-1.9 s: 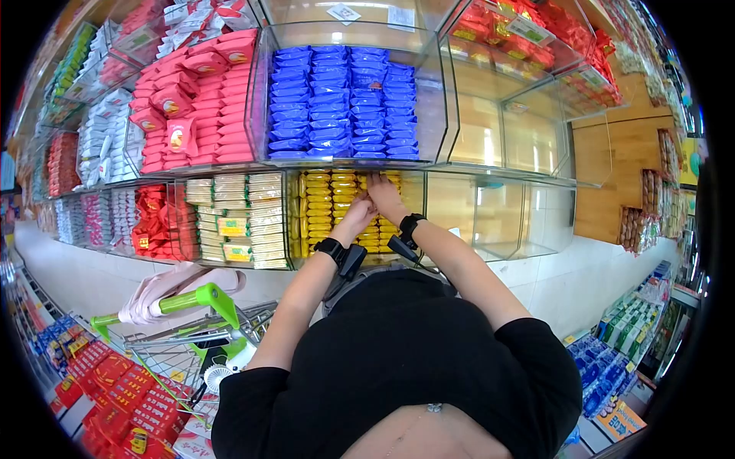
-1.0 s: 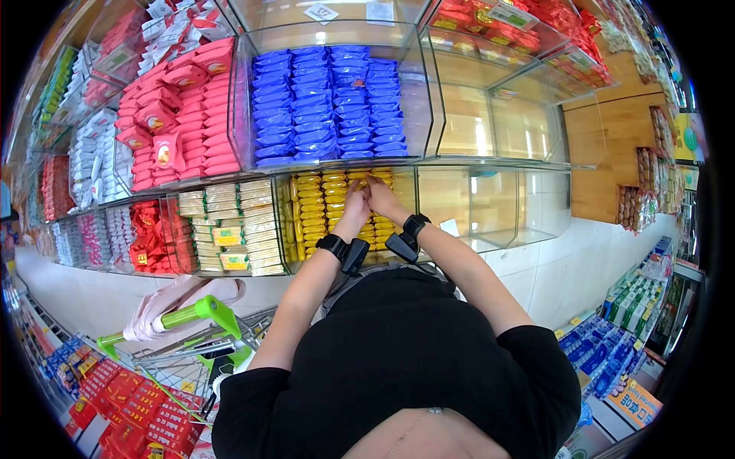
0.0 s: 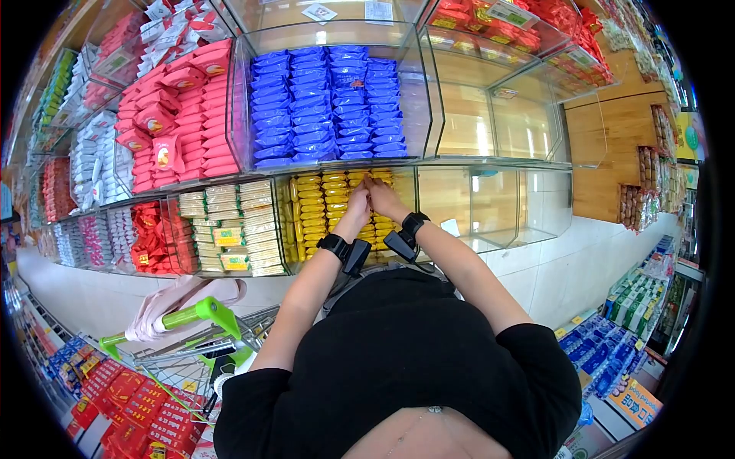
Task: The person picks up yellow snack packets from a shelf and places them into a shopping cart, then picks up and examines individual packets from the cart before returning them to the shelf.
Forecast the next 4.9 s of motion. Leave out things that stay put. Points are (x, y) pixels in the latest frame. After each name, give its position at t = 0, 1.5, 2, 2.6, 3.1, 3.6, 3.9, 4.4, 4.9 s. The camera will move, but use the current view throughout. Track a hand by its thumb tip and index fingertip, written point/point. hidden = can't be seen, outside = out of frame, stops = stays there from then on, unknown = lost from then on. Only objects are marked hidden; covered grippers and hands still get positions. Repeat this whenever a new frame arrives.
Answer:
yellow snack packet: hidden hidden hidden hidden hidden (336, 425) (336, 425) (336, 426) (311, 440)
left hand: (369, 188)/(370, 173) (345, 279)/(349, 269) (338, 360)/(338, 349) (325, 423)/(324, 414) (310, 443)/(312, 437) (328, 426)/(328, 425) (330, 426)/(330, 423) (324, 429)/(330, 424) (305, 445)/(309, 438)
right hand: (369, 194)/(367, 169) (372, 290)/(357, 276) (361, 355)/(343, 350) (343, 411)/(332, 411) (323, 442)/(318, 440) (308, 449)/(304, 447) (304, 451)/(300, 450) (306, 448)/(301, 445) (306, 445)/(301, 442)

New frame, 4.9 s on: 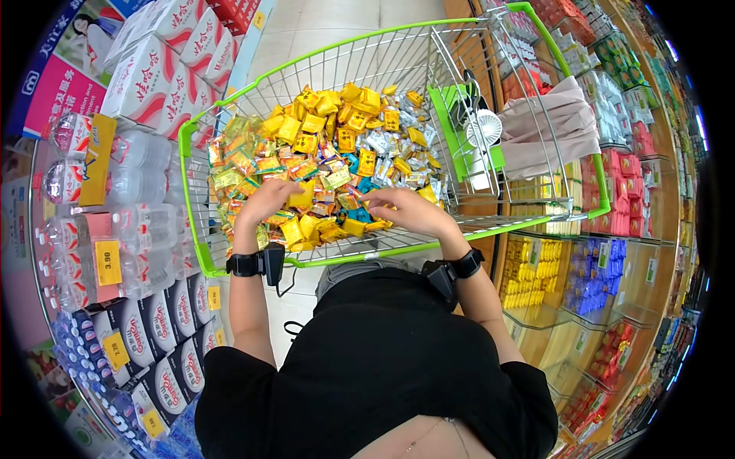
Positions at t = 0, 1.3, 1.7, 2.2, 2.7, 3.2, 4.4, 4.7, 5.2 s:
yellow snack packet: (301, 196) (384, 191) (401, 205) (401, 191) (399, 186) (404, 182) (433, 200) (447, 210) (469, 220)
yellow snack packet: hidden hidden hidden hidden hidden hidden hidden (292, 193) (371, 172)
left hand: (295, 184)/(298, 192) (362, 194)/(338, 204) (377, 204)/(353, 207) (328, 171)/(326, 181) (282, 207)/(280, 214) (310, 220)/(293, 224) (295, 221)/(287, 221) (300, 204)/(297, 193) (370, 190)/(361, 159)
right hand: (374, 208)/(366, 197) (413, 176)/(396, 158) (408, 188)/(395, 166) (415, 183)/(405, 164) (415, 190)/(407, 159) (420, 185)/(414, 155) (447, 207)/(443, 177) (461, 217)/(454, 187) (482, 226)/(477, 197)

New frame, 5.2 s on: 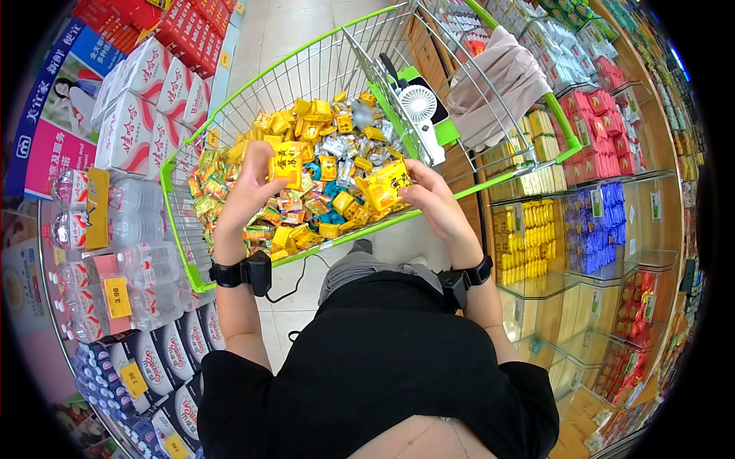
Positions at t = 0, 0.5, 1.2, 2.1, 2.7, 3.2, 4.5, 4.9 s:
yellow snack packet: (387, 185) (392, 185) (411, 184) (521, 209) (566, 248) (583, 270) (576, 252) (545, 258)
yellow snack packet: (284, 163) (322, 173) (376, 187) (508, 223) (556, 256) (576, 274) (572, 253) (541, 257)
left hand: (287, 178)/(273, 154) (311, 190)/(297, 153) (355, 192)/(353, 160) (504, 227)/(509, 205) (552, 254)/(560, 241) (576, 270)/(584, 259) (569, 253)/(577, 245) (547, 251)/(541, 249)
right hand: (402, 187)/(394, 162) (410, 187)/(399, 162) (426, 185)/(413, 163) (528, 218)/(517, 201) (571, 261)/(564, 244) (577, 283)/(580, 265) (573, 260)/(582, 260) (550, 268)/(553, 265)

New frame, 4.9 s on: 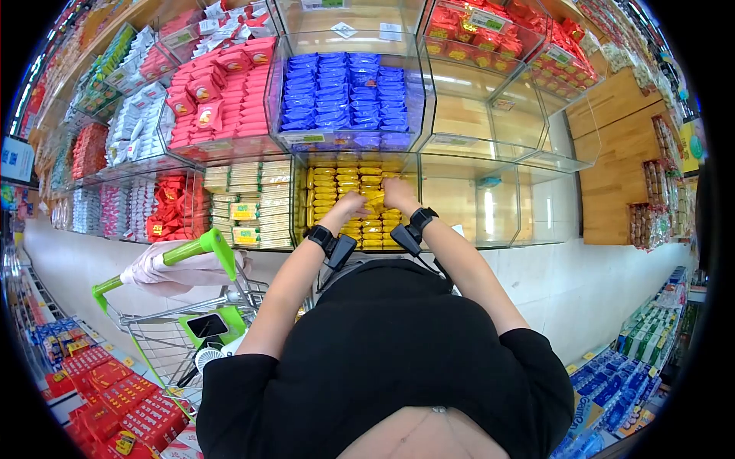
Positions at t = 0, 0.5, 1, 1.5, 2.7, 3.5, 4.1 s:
left hand: (366, 196)/(365, 195) (371, 197)/(373, 201) (373, 197)/(378, 198) (373, 196)/(378, 196) (371, 194)/(375, 195) (370, 197)/(375, 195) (364, 222)/(365, 211)
right hand: (388, 194)/(387, 185) (382, 190)/(384, 177) (380, 188)/(382, 174) (379, 190)/(383, 171) (380, 191)/(378, 184) (389, 183)/(382, 176) (386, 224)/(378, 221)

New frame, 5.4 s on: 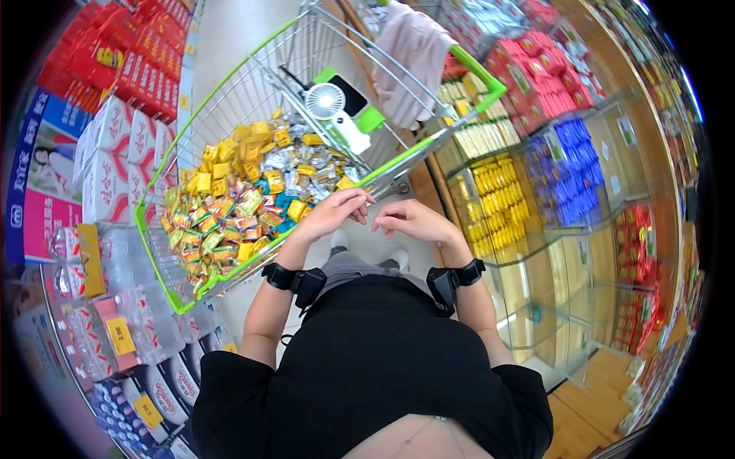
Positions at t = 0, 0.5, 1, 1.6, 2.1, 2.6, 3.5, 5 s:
yellow snack packet: hidden hidden hidden hidden hidden hidden (231, 216) (262, 182)
left hand: (362, 196)/(371, 200) (248, 185)/(262, 200) (225, 205)/(231, 208) (245, 239)/(246, 240) (249, 240)/(249, 239) (247, 251)/(243, 248) (228, 206)/(237, 210) (238, 195)/(242, 186)
right hand: (381, 219)/(377, 226) (295, 196)/(298, 212) (255, 196)/(256, 201) (245, 197)/(245, 201) (244, 193)/(243, 196) (253, 192)/(252, 194) (271, 202)/(268, 203) (261, 178)/(255, 160)

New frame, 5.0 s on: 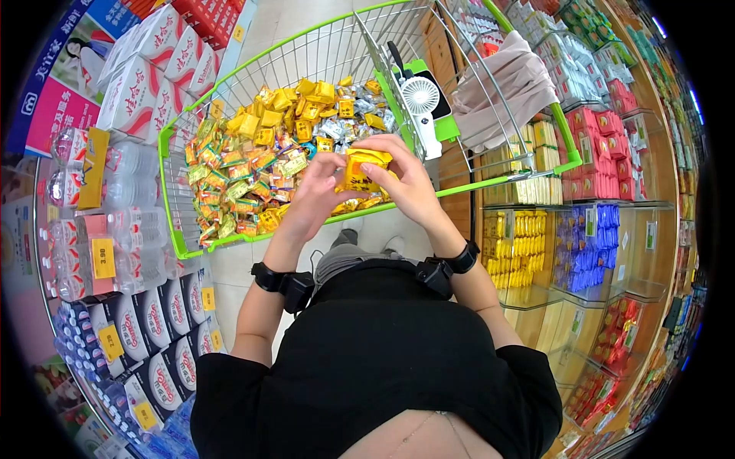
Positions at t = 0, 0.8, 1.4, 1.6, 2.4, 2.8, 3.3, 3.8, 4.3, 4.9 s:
yellow snack packet: (365, 170) (345, 176) (338, 178) (333, 175) (314, 160) (322, 156) (347, 161) (385, 178) (427, 193) (433, 201)
yellow snack packet: (269, 219) (269, 219) (269, 219) (269, 219) hidden hidden hidden (314, 146) (391, 155) (411, 147)
left hand: (335, 175)/(337, 164) (337, 177)/(323, 159) (263, 167)/(272, 182) (264, 174)/(265, 189) (269, 213)/(271, 208) (268, 216)/(271, 211) (272, 204)/(267, 205) (290, 132)/(296, 142) (355, 143)/(377, 127) (387, 145)/(393, 87)
right hand: (366, 165)/(363, 141) (359, 179)/(359, 152) (346, 179)/(348, 162) (341, 174)/(342, 159) (321, 159)/(326, 145) (328, 158)/(333, 143) (354, 166)/(358, 150) (392, 182)/(399, 167) (435, 194)/(440, 182) (442, 200)/(442, 187)

